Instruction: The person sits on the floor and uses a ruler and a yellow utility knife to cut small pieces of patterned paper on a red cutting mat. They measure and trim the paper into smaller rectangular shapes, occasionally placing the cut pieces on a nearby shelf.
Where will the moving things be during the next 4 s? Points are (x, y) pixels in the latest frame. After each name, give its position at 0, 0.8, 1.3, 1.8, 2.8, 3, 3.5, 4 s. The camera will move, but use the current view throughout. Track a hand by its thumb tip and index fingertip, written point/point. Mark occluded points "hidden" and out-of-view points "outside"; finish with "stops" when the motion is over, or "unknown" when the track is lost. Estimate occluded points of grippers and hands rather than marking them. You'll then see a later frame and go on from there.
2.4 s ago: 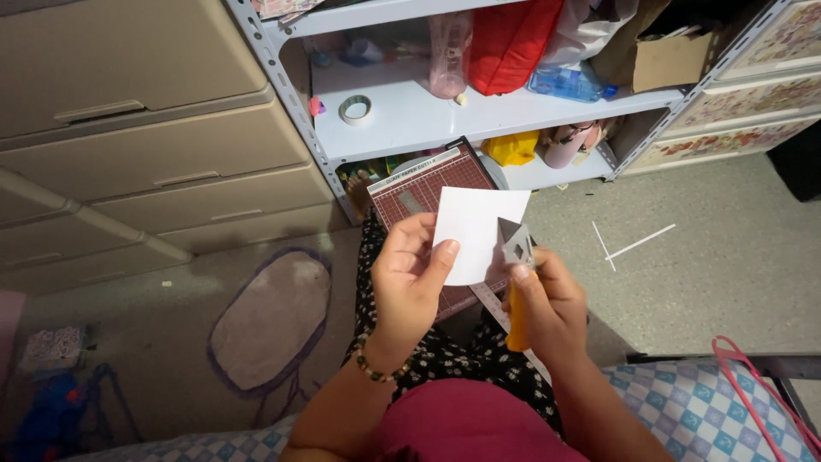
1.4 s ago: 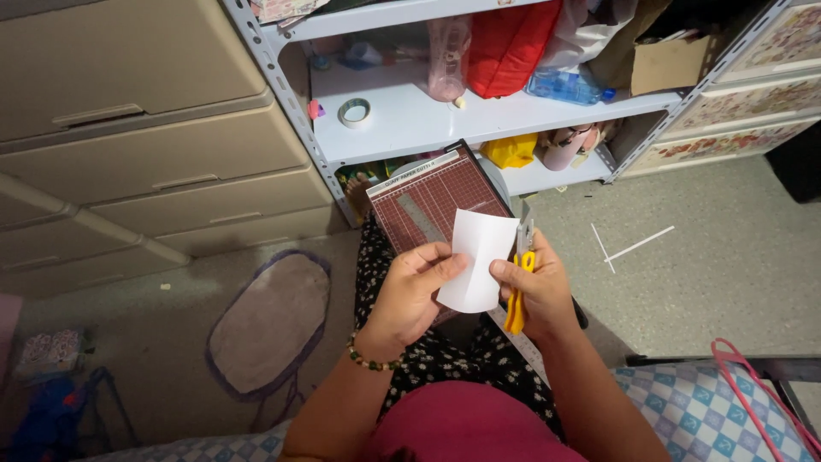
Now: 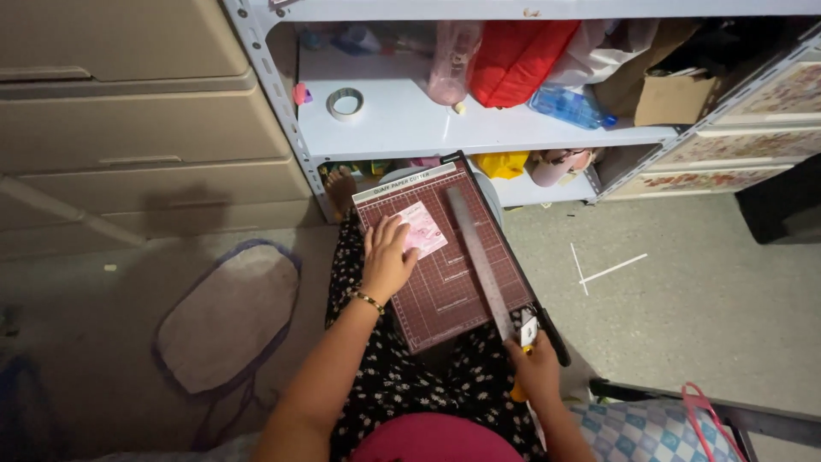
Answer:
pink patterned paper card: (421, 231) (430, 251) (423, 207) (418, 208) (420, 205) (420, 207) (423, 204) (428, 204)
yellow utility knife: (525, 353) (521, 340) (516, 343) (507, 339) (509, 337) (500, 340) (491, 340) (485, 335)
metal ruler: (486, 280) (486, 271) (479, 271) (463, 271) (471, 271) (461, 273) (454, 272) (451, 274)
left hand: (413, 246)/(410, 226) (419, 252)/(428, 248) (415, 219)/(415, 200) (419, 216)/(411, 192) (424, 220)/(413, 204) (424, 220)/(413, 205) (416, 216)/(410, 200) (421, 217)/(413, 193)
right hand: (509, 342)/(519, 342) (506, 329)/(512, 326) (501, 332)/(508, 330) (489, 333)/(497, 330) (490, 328)/(498, 324) (483, 333)/(492, 331) (476, 333)/(485, 329) (470, 327)/(477, 322)

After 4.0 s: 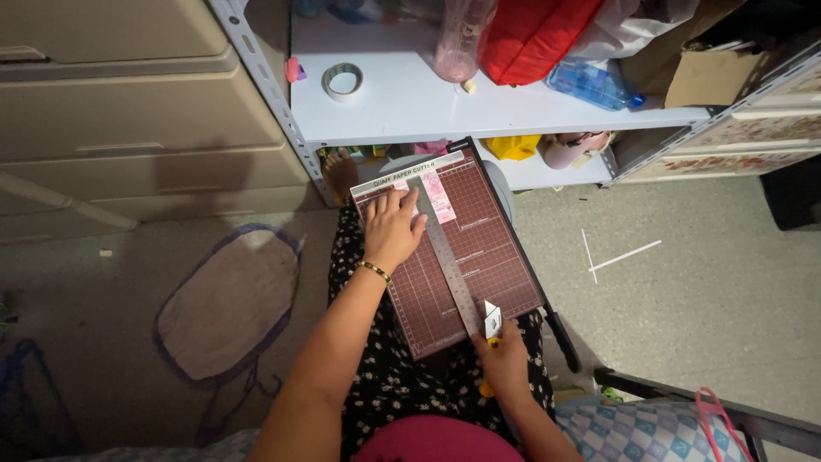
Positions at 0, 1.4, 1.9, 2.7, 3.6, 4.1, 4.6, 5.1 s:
yellow utility knife: (491, 344) (443, 200) (435, 201) (438, 211) (456, 240) (426, 210) hidden hidden
metal ruler: (457, 280) (472, 311) (471, 310) (470, 314) (469, 309) (470, 312) (468, 316) (468, 318)
left hand: (425, 215)/(416, 187) (426, 220)/(417, 188) (420, 225)/(416, 187) (416, 222)/(414, 189) (422, 187)/(418, 171) (420, 166)/(419, 169) (415, 161)/(416, 165) (417, 163)/(418, 162)
right hand: (475, 334)/(484, 329) (436, 206)/(443, 198) (432, 202)/(441, 201) (441, 219)/(447, 217) (445, 225)/(449, 219) (419, 220)/(424, 208) (414, 217)/(420, 204) (419, 231)/(426, 220)

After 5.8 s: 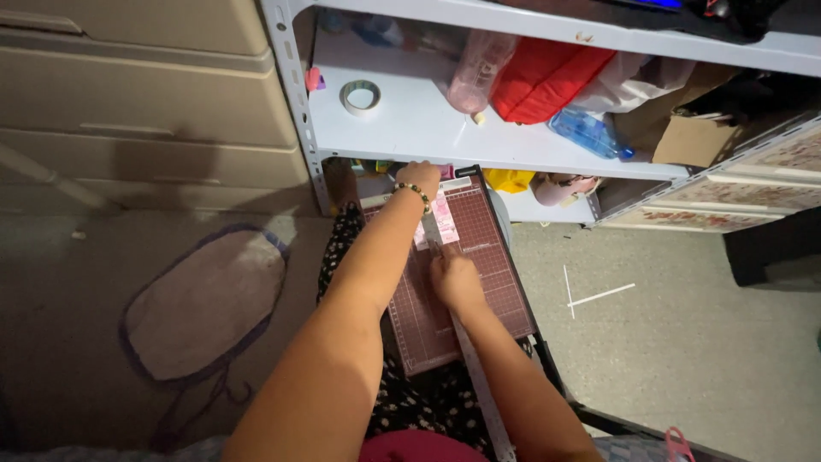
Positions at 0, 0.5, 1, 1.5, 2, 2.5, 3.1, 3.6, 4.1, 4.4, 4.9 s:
pink patterned paper card: (439, 221) (439, 221) (390, 247) (472, 341) (529, 417) (535, 425) (418, 204) hidden hidden hidden hidden
yellow utility knife: (444, 261) (483, 268) (492, 282) (492, 282) (492, 282) (492, 282) (492, 282) (492, 282) (490, 277) stops
metal ruler: (463, 338) (465, 330) (468, 292) (460, 318) stops
left hand: (432, 188)/(430, 184) (425, 232)/(387, 190) (383, 249)/(367, 235) (456, 348)/(452, 305) (502, 403)/(505, 354) (500, 398)/(511, 356) (386, 206)/(376, 157) outside outside (428, 27)/outside (395, 69)/(424, 16)
right hand: (436, 262)/(439, 257) (472, 291)/(489, 270) (472, 356)/(486, 335) (504, 330)/(488, 318) (531, 394)/(529, 371) (537, 410)/(539, 375) (513, 353)/(513, 340) (504, 339)/(511, 334) (487, 294)/(495, 276) (486, 295)/(493, 276) (480, 296)/(493, 278)

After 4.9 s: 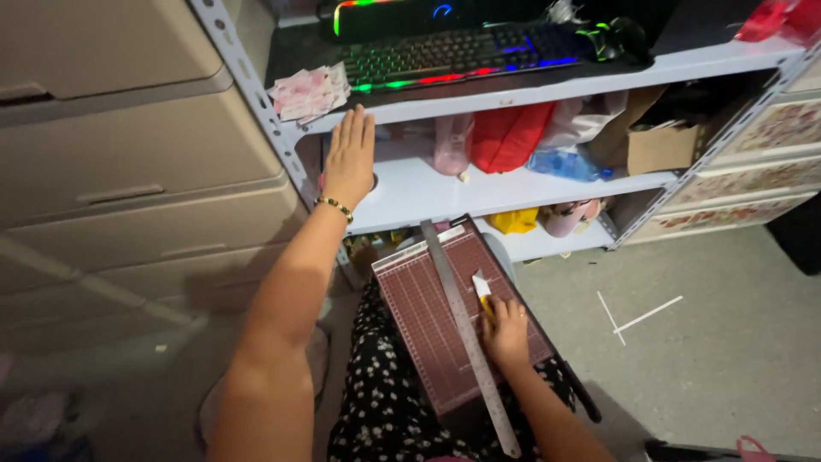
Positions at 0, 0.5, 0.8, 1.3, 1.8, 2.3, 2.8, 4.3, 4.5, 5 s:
yellow utility knife: (484, 298) (483, 297) (482, 296) (485, 297) (511, 313) (515, 384) (517, 395) (509, 398) (493, 398) (478, 428)
stack of pink patterned papers: (309, 94) (306, 90) (297, 69) (309, 84) (305, 99) stops
left hand: (361, 153)/(370, 116) (331, 142)/(335, 99) (292, 114)/(297, 67) (334, 116)/(333, 115) (404, 205)/(407, 199) (452, 341)/(453, 310) (460, 356)/(461, 326) (466, 357)/(464, 346) (450, 351)/(449, 336) (455, 409)/(473, 402)
right hand: (482, 315)/(489, 297) (480, 315)/(487, 297) (483, 312)/(486, 294) (485, 310)/(488, 295) (525, 318)/(516, 308) (527, 401)/(514, 376) (529, 415)/(515, 388) (524, 396)/(495, 397) (519, 421)/(491, 408) (495, 444)/(475, 417)

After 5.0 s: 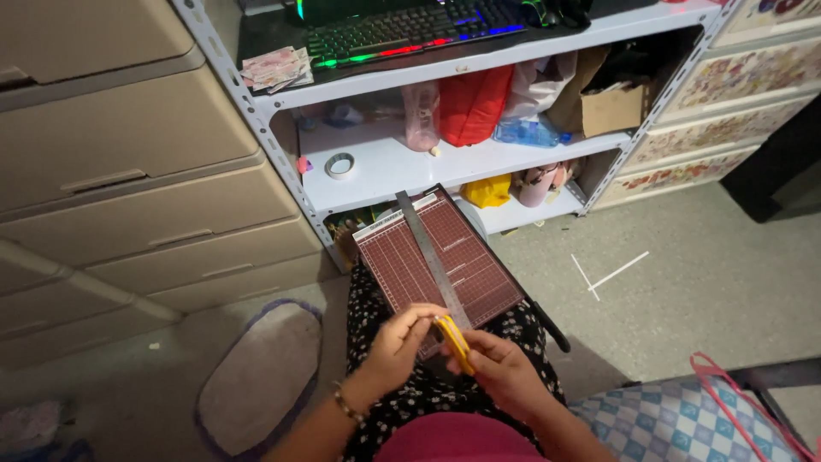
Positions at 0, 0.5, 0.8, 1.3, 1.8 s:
yellow utility knife: (453, 341) (442, 344) (414, 321) (401, 343) (415, 337)
metal ruler: (439, 277) (439, 277) (439, 277) (443, 281) (403, 289)
left hand: (428, 319)/(445, 317) (427, 321)/(439, 311) (403, 300)/(416, 293) (409, 316)/(405, 318) (427, 290)/(438, 292)
right hand: (468, 352)/(451, 337) (458, 341)/(449, 332) (490, 330)/(483, 314) (467, 344)/(474, 329) (468, 348)/(468, 336)

